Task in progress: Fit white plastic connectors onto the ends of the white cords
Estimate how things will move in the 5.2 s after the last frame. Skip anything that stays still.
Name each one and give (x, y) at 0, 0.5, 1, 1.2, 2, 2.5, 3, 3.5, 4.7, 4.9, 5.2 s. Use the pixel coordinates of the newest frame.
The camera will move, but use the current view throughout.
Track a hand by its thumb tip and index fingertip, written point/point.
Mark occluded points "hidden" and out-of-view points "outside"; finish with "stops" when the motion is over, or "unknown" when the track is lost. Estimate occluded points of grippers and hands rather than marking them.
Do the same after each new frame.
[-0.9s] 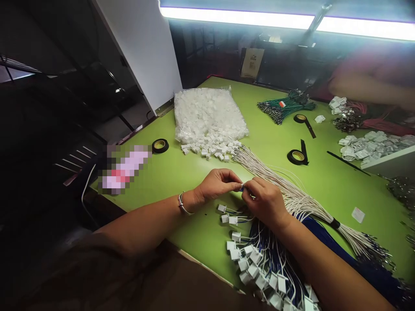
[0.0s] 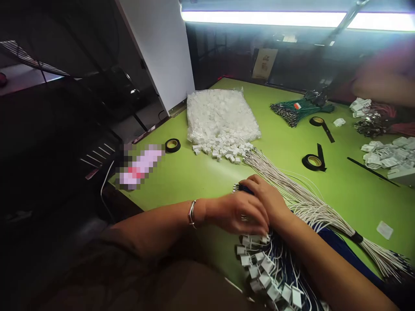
white plastic connector: hidden hidden (238, 160) (250, 179) (251, 186) (252, 186) (251, 186) (252, 184) (254, 187) (254, 187) (260, 193)
white cord: hidden hidden hidden hidden hidden hidden (265, 179) (270, 191) (257, 189) (258, 189) (266, 196)
blue wire: hidden hidden (257, 183) (259, 182) (256, 190) (255, 189) (264, 197) (262, 195) hidden hidden hidden
left hand: (259, 224)/(263, 228) (222, 157)/(223, 158) (237, 162)/(238, 159) (251, 178)/(251, 175) (255, 180)/(251, 182) (256, 183)/(251, 184) (257, 183)/(253, 183) (257, 182)/(253, 182) (256, 184)/(253, 184) (258, 185)/(254, 186) (264, 199)/(261, 197)
right hand: (248, 190)/(244, 185) (247, 188)/(246, 191) (256, 182)/(255, 183) (260, 182)/(260, 186) (258, 189)/(257, 193) (257, 188)/(255, 194) (267, 177)/(268, 179) (262, 183)/(258, 182) (259, 189)/(257, 194) (259, 190)/(256, 195) (262, 188)/(259, 193)

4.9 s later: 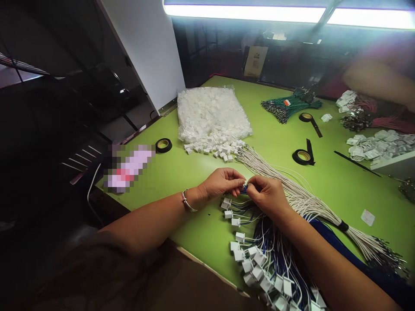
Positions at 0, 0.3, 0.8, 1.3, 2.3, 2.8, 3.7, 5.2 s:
white cord: (249, 186) (256, 192) hidden hidden hidden hidden hidden hidden
white cord: hidden hidden hidden hidden hidden hidden (268, 173) (249, 183)
blue wire: hidden hidden hidden (234, 187) (246, 180) (246, 184) (259, 194) hidden
left hand: (249, 182)/(245, 183) (255, 195)/(252, 193) (220, 156)/(220, 154) (215, 154)/(221, 149) (242, 174)/(240, 176) (246, 177)/(241, 179) stops
right hand: (251, 187)/(248, 192) (253, 184)/(251, 189) (237, 190)/(238, 193) (238, 187)/(238, 190) (246, 182)/(243, 184) (246, 184)/(243, 187) (264, 172)/(264, 174) (252, 183)/(252, 188)

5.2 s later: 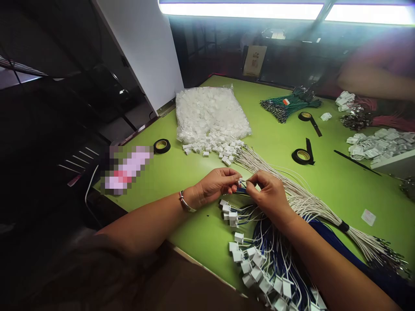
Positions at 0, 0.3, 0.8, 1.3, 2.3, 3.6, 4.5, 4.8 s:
white cord: (248, 183) (253, 190) (251, 191) (250, 196) (249, 188) hidden hidden hidden
left hand: (244, 178)/(240, 180) (244, 179)/(240, 181) (246, 182)/(240, 183) (248, 183)/(242, 184) (247, 180)/(241, 182) (258, 257)/(264, 256) (229, 163)/(231, 158) (239, 170)/(238, 172)
right hand: (250, 183)/(250, 188) (251, 184)/(250, 190) (249, 187)/(251, 194) (249, 189)/(250, 195) (250, 187)/(247, 191) (242, 185)/(238, 184) (239, 184)/(239, 185) (245, 180)/(244, 182)

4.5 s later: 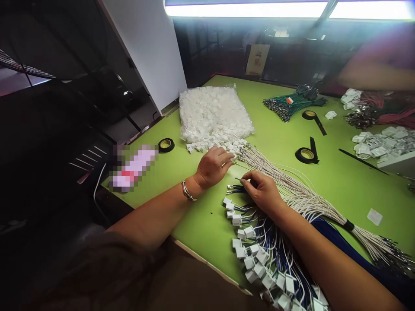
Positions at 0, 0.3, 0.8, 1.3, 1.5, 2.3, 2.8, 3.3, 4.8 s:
white plastic connector: hidden (238, 171) (244, 177) (245, 180) (245, 181) (244, 183) (248, 180) (247, 180) (241, 215)
white cord: hidden hidden hidden hidden hidden (244, 163) (255, 181) (261, 188) hidden
blue wire: (243, 181) (247, 176) (250, 178) (250, 181) (249, 183) (254, 190) hidden hidden hidden
left hand: (232, 161)/(234, 157) (243, 168)/(241, 170) (244, 176)/(242, 173) (245, 181)/(245, 180) (245, 183)/(243, 180) (245, 186)/(244, 183) (247, 183)/(245, 178) (247, 181)/(246, 178) (255, 218)/(261, 220)
right hand: (242, 182)/(243, 183) (248, 178)/(248, 180) (253, 180)/(253, 183) (250, 183)/(250, 185) (251, 184)/(249, 186) (245, 164)/(243, 167) (256, 181)/(257, 184) (258, 184)/(257, 186) (242, 185)/(241, 186)

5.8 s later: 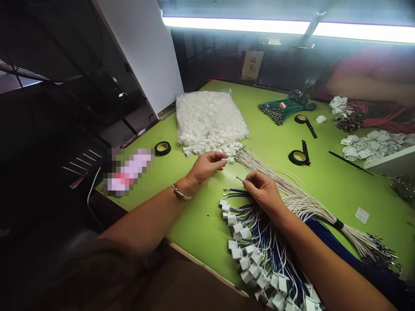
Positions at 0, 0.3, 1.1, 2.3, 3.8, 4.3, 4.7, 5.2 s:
white plastic connector: (224, 160) (236, 173) (240, 181) (237, 181) (242, 181) (240, 182) (241, 183) (243, 186)
white cord: hidden hidden hidden (285, 182) (252, 186) (249, 184) (250, 186) (249, 188)
blue wire: (243, 181) (245, 181) (245, 184) (258, 193) hidden hidden hidden hidden
left hand: (228, 163)/(228, 159) (238, 172)/(238, 174) (245, 178)/(240, 181) (242, 176)/(238, 179) (243, 177)/(242, 180) (243, 176)/(241, 180) (244, 178)/(241, 182) (246, 180)/(241, 185)
right hand: (244, 182)/(246, 185) (249, 182)/(247, 184) (247, 185)/(245, 188) (273, 169)/(270, 167) (249, 184)/(246, 184) (250, 185)/(248, 187) (252, 186)/(250, 191) (251, 189)/(249, 194)

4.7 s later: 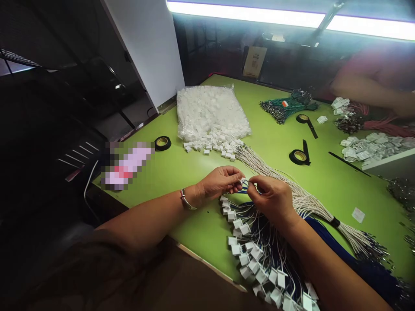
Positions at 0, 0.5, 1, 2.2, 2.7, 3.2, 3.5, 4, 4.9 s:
white plastic connector: hidden hidden hidden hidden (238, 173) (241, 177) (242, 181) (243, 183) (239, 181)
blue wire: hidden hidden hidden (243, 180) (249, 178) (247, 181) (246, 184) (247, 185) (258, 192)
left hand: (246, 175)/(243, 179) (248, 178)/(242, 182) (250, 184)/(246, 185) (223, 161)/(230, 163) (242, 172)/(242, 167) (244, 175)/(243, 174) (247, 178)/(244, 178) (248, 181)/(244, 180) (245, 178)/(242, 179)
right hand: (253, 184)/(251, 189) (252, 187)/(250, 192) (250, 182)/(249, 188) (244, 182)/(242, 182) (251, 179)/(248, 182) (249, 184)/(247, 186) (248, 185)/(246, 189) (247, 186)/(243, 190) (273, 170)/(271, 172)

